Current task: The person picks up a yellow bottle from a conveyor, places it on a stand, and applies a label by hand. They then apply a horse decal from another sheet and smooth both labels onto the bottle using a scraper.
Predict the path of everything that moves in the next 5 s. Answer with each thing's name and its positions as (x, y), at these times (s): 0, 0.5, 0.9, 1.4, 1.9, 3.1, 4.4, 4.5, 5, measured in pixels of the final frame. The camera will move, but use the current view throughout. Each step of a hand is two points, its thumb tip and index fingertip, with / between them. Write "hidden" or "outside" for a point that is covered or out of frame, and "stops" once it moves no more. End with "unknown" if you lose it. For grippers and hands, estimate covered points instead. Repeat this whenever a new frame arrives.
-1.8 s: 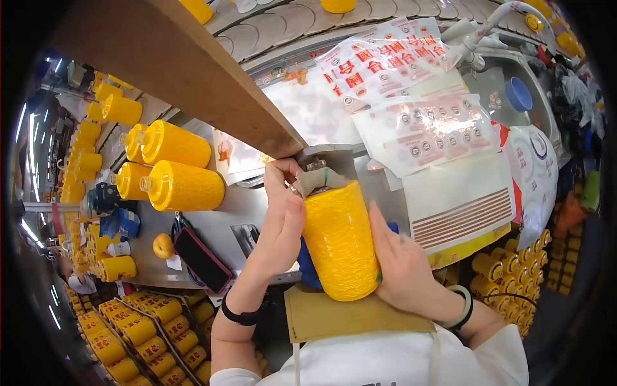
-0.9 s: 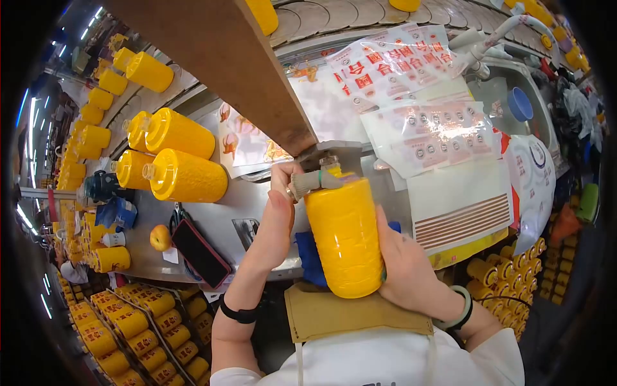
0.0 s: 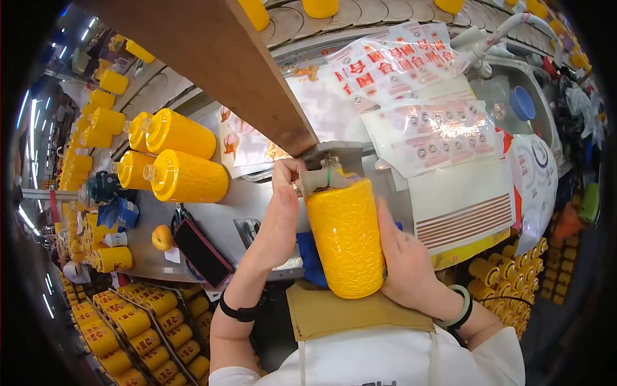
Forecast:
green scraper: hidden hidden (431, 190) (363, 142) (388, 146) (447, 197) (434, 203) (439, 221) (407, 304)
thin gold decal strip: hidden hidden hidden hidden hidden hidden hidden (410, 213) (365, 300)
left hand: (281, 185)/(309, 175) (304, 185)/(322, 175) (372, 243)/(335, 191) (362, 244)/(322, 190) (353, 246)/(313, 179) (365, 277)/(315, 239) (349, 273)/(319, 242) (350, 273)/(322, 245) (352, 281)/(315, 247)
right hand: (381, 257)/(376, 212) (379, 271)/(367, 230) (421, 204)/(418, 169) (374, 154)/(356, 135) (389, 147)/(377, 132) (433, 208)/(440, 194) (417, 211)/(416, 204) (418, 226)/(418, 218) (376, 300)/(381, 294)

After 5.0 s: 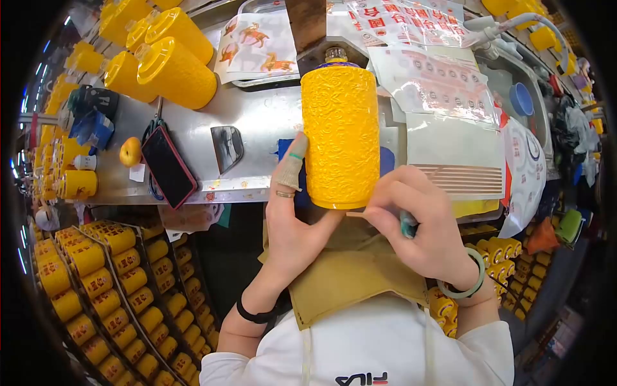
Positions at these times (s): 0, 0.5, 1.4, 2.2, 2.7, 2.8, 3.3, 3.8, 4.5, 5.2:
green scraper: (408, 225) (391, 225) (403, 215) (406, 215) (420, 205) stops
thin gold decal strip: (356, 214) (339, 207) (341, 206) (351, 206) (369, 205) (366, 205) (367, 205) (366, 205) (357, 205) (363, 204)
left hand: (337, 201)/(302, 143) (328, 209)/(302, 150) (327, 206)/(293, 146) (337, 212)/(341, 203) (336, 212)/(355, 208) (337, 203)/(347, 202) (336, 202)/(347, 203) (338, 199)/(345, 201) (333, 201)/(325, 189) (338, 203)/(350, 202)
right hand: (370, 216)/(377, 208) (357, 212)/(371, 211) (366, 207)/(381, 204) (368, 209)/(383, 204) (387, 206)/(393, 202) (389, 203)/(394, 199) (390, 201)/(396, 197) (390, 200)/(395, 196) (384, 202)/(390, 198) (383, 201)/(391, 198)

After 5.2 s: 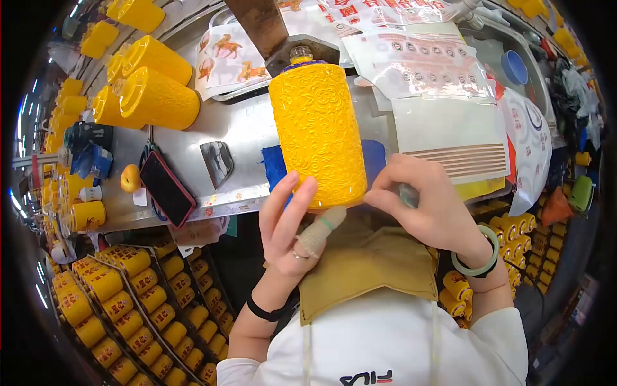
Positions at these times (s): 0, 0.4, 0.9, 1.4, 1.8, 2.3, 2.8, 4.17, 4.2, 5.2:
green scraper: (409, 196) (407, 196) (406, 195) (406, 196) (399, 199) (398, 206) (397, 207) (393, 190) (393, 189) (448, 188)
thin gold decal strip: (350, 205) (345, 208) (347, 207) (351, 204) (342, 208) (333, 210) (335, 209) (335, 209) (335, 209) (322, 210)
left hand: (325, 206)/(335, 205) (314, 205)/(316, 200) (321, 205)/(323, 204) (330, 207)/(342, 210) (320, 208)/(329, 208) (320, 207)/(296, 191) (318, 208)/(304, 196) (328, 208)/(311, 196) (328, 208)/(311, 196) (330, 205)/(343, 204)
right hand: (370, 200)/(380, 195) (369, 199)/(379, 196) (368, 199)/(378, 194) (367, 200)/(377, 195) (361, 202)/(374, 197) (356, 210)/(371, 205) (359, 207)/(371, 203) (353, 201)/(365, 183) (352, 200)/(365, 182) (442, 144)/(420, 152)

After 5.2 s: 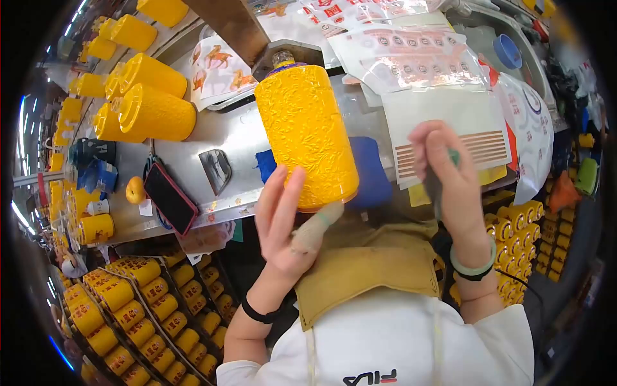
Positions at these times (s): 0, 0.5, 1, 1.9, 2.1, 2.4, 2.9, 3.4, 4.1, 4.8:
green scraper: (439, 179) (436, 176) (453, 153) (473, 42) (473, 30) (473, 17) hidden hidden (334, 8) hidden
clear plastic cover film: (364, 12) (364, 12) (364, 12) (364, 12) (364, 12) (364, 12) (364, 12) (364, 12) outside outside
left hand: (321, 204)/(333, 202) (326, 199)/(344, 197) (332, 198)/(349, 195) (340, 192)/(279, 125) (341, 191)/(276, 126) (341, 192)/(284, 128) (343, 188)/(285, 128) (342, 187)/(282, 129) (338, 186)/(274, 122) (337, 188)/(289, 130)
right hand: (429, 134)/(408, 144) (422, 140)/(396, 147) (424, 139)/(411, 142) (458, 41)/(459, 46) (467, 28)/(464, 32) (462, 17)/(458, 17) (418, 5)/(412, 2) (409, 2)/outside (326, 18)/(327, 12) outside

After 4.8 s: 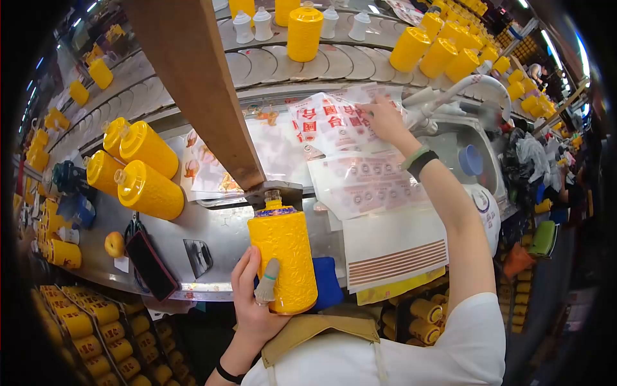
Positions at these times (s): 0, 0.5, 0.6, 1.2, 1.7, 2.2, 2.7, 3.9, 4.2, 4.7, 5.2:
yellow embossed bottle: (282, 260) (283, 259) (283, 259) (284, 259) (283, 259) (273, 273) (276, 275) (276, 260) stops
green scraper: hidden hidden hidden hidden (450, 148) (348, 267) (338, 254) (318, 235) (319, 232) stops
red character label decal: (365, 118) (366, 119) (368, 118) (437, 156) (427, 149) (301, 267) (298, 285) (282, 253) stops
left hand: (303, 296)/(275, 259) (304, 295)/(275, 259) (301, 294)/(275, 259) (306, 296)/(272, 258) (306, 303)/(257, 248) (295, 289)/(263, 238) (291, 278)/(269, 226) (288, 271)/(257, 225) (286, 270)/(257, 226) (289, 270)/(259, 226) (273, 251)/(251, 212)
right hand: (365, 116)/(359, 110) (367, 112)/(364, 110) (368, 109)/(367, 107) (436, 152)/(435, 147) (431, 150)/(426, 133) (321, 264)/(308, 212) (299, 262)/(300, 251) (282, 246)/(285, 226) (282, 246)/(284, 230) (284, 234)/(285, 225) unknown

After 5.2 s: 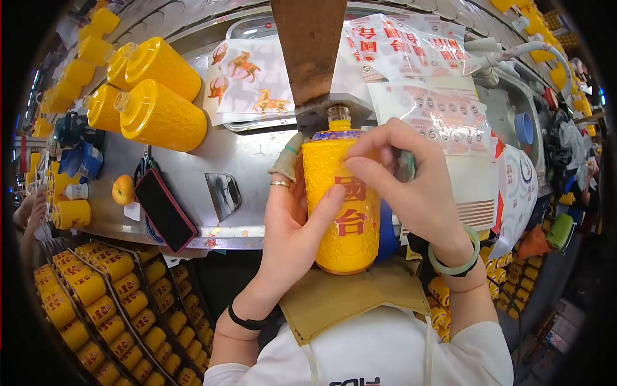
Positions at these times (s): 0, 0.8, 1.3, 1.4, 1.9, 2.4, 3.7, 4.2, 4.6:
green scraper: (406, 166) (405, 166) (414, 174) (407, 180) (410, 166) (394, 146) (400, 206) (390, 210) (372, 236)
left hand: (339, 190)/(306, 135) (339, 189)/(306, 134) (333, 181)/(301, 131) (335, 181)/(304, 130) (334, 180)/(304, 133) (348, 190)/(307, 133) (341, 219)/(303, 152) (332, 215)/(301, 153) (322, 209)/(306, 155)

